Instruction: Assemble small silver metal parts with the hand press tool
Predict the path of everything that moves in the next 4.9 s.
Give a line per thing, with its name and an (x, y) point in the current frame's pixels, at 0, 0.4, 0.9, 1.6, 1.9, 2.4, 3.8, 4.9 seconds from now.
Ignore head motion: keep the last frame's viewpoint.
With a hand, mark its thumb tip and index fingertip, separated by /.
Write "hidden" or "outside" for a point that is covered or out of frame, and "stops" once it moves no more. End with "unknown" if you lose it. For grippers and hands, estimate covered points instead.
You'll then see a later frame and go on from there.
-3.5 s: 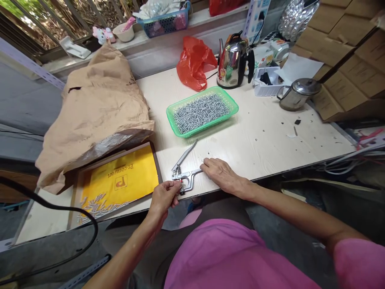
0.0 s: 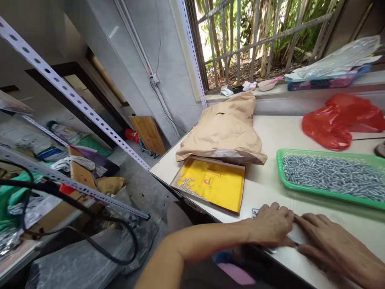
silver hand press pliers: (292, 234) (259, 217) (261, 213) (260, 210) (264, 207) (269, 208) (277, 220) (286, 224)
left hand: (302, 247)/(291, 219) (297, 240)/(289, 234) (305, 263)/(311, 251) (209, 187)/(211, 185) (197, 178)/(198, 178) (195, 178)/(195, 181) (281, 229)/(264, 227) (292, 230)/(297, 219)
right hand: (297, 238)/(294, 223) (296, 242)/(305, 246) (307, 212)/(307, 215) (255, 229)/(255, 232) (259, 221)/(256, 225) (260, 217)/(255, 220) (312, 242)/(311, 245) (308, 239)/(299, 210)

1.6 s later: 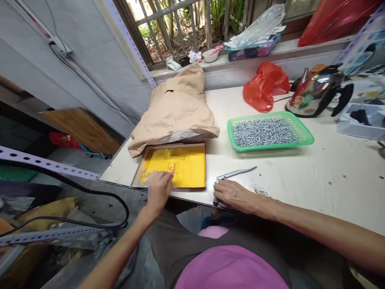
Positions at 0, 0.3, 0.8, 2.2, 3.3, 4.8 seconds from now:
silver hand press pliers: (222, 180) (224, 177) (228, 176) (234, 184) (240, 184) (230, 188)
left hand: (172, 178)/(175, 175) (160, 172)/(162, 172) (158, 173)/(159, 176) (237, 190)/(226, 194) (244, 188)/(246, 177) (276, 222)/(275, 202)
right hand: (220, 198)/(220, 201) (222, 191)/(220, 195) (221, 188)/(218, 192) (257, 191)/(257, 193) (254, 189)/(247, 170) (256, 164)/(257, 165)

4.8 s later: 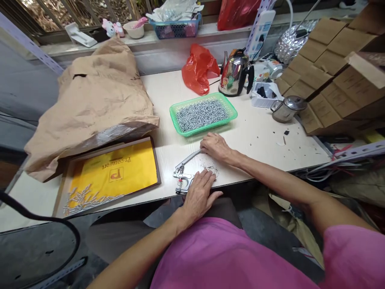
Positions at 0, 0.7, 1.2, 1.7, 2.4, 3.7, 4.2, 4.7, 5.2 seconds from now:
silver hand press pliers: (185, 177) (184, 182) (184, 182) (187, 175) (189, 175) (190, 175) (199, 171) (203, 170) (203, 169)
small silver metal pin: hidden (164, 180) (201, 115) hidden hidden hidden hidden hidden hidden
small silver metal pin: hidden hidden hidden (124, 173) (181, 183) (181, 186) hidden hidden hidden
left hand: (221, 193)/(219, 177) (124, 197)/(129, 191) unknown
right hand: (201, 149)/(203, 150) (171, 178)/(170, 181) (202, 118)/(198, 117) (198, 178)/(199, 175) (199, 177)/(203, 178) (200, 177)/(199, 163) (204, 178)/(199, 158) (208, 172)/(207, 167) (207, 172)/(206, 162)

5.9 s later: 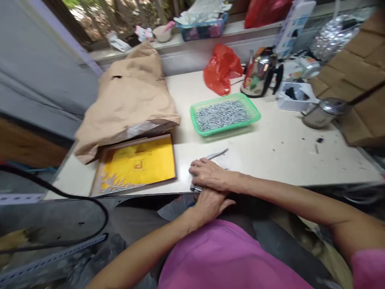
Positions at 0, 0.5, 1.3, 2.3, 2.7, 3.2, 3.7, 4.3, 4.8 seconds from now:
silver hand press pliers: (197, 178) (199, 186) (203, 175) (211, 170) (212, 169) (211, 170) (213, 166) (219, 163) (203, 165)
small silver metal pin: hidden hidden (153, 173) (203, 180) (203, 180) (203, 180) hidden hidden hidden
left hand: (236, 204)/(236, 187) (145, 188)/(151, 185) (155, 173)/(153, 176) (208, 179)/(199, 186) (208, 179)/(200, 184) (208, 179)/(199, 186) (210, 174)/(207, 170) (218, 166)/(216, 162) (220, 175)/(223, 164)
right hand: (199, 182)/(202, 182) (204, 142)/(202, 141) (219, 180)/(221, 181) (223, 172)/(223, 169) (223, 175)/(214, 149) (220, 172)/(219, 154) (220, 171)/(221, 158) (221, 165)/(221, 161) (221, 162)/(219, 156)

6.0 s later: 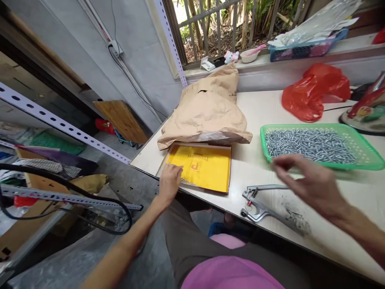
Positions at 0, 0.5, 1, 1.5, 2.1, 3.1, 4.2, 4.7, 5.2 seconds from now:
silver hand press pliers: (260, 206) (260, 206) (267, 196) (274, 197) (276, 199) (289, 200) (269, 192) (263, 200) (256, 206)
small silver metal pin: hidden hidden (239, 189) (258, 202) (258, 204) hidden hidden hidden (249, 180)
left hand: (182, 173)/(186, 171) (177, 168)/(175, 172) (243, 190)/(234, 191) (265, 203)/(252, 205) (267, 209)/(252, 208) (279, 204)/(285, 190) (290, 217)/(296, 205) (310, 254)/(313, 233) (305, 259)/(301, 235)
right hand: (275, 168)/(270, 164) (285, 195)/(276, 187) (282, 206)/(283, 209) (287, 204)/(286, 208) (286, 213)/(282, 178) (288, 209)/(288, 190) (295, 197)/(292, 191) (271, 195)/(268, 194) (259, 188)/(253, 187)

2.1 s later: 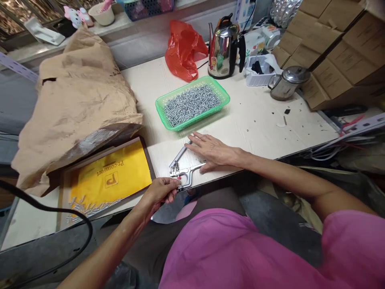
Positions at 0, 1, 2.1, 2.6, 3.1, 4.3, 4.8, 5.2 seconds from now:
silver hand press pliers: (185, 171) (194, 164) (178, 169) (176, 179) (173, 188) (182, 174) (186, 171) (186, 172)
small silver metal pin: (179, 182) hidden hidden hidden (151, 175) hidden hidden hidden
small silver metal pin: hidden hidden hidden hidden hidden (170, 182) (179, 181) (179, 181)
left hand: (185, 182)/(178, 188) (194, 169)/(193, 156) (202, 174)/(203, 162) (219, 190)/(216, 175) (215, 198)/(211, 182) (169, 182)/(169, 185) (181, 179)/(177, 187) (183, 179)/(177, 188)
right hand: (201, 173)/(187, 148) (201, 169)/(196, 154) (200, 157)/(199, 153) (184, 168)/(184, 167) (160, 175)/(156, 178) (201, 172)/(203, 173) (201, 168)/(204, 169) (203, 167)/(204, 170)

